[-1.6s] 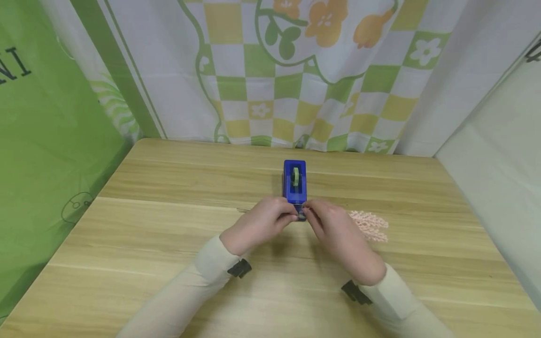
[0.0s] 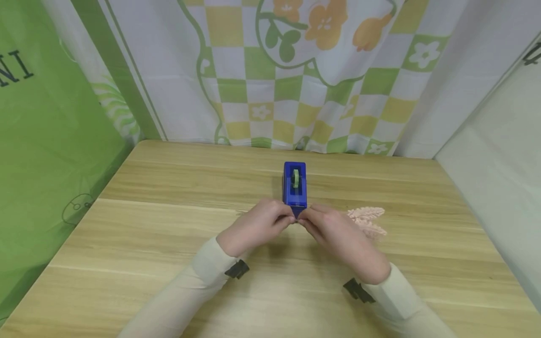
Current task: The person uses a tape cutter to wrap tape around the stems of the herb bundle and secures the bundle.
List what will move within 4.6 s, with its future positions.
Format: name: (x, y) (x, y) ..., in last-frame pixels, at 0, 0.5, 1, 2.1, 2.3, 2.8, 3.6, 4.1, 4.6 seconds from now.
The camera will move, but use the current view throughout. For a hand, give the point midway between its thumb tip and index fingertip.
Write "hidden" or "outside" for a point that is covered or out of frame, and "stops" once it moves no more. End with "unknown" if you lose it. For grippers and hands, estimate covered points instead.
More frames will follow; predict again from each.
herb bundle with pale pink sprigs: (358, 222) (359, 226) (359, 227) (356, 221) (358, 223) (359, 226) (357, 228) (358, 232) (358, 240)
left hand: (298, 222) (299, 222) (298, 222) (296, 221) (297, 221) (297, 220) (295, 224) (295, 229) (293, 236)
right hand: (303, 222) (303, 222) (302, 223) (302, 223) (302, 223) (302, 222) (301, 226) (305, 233) (307, 239)

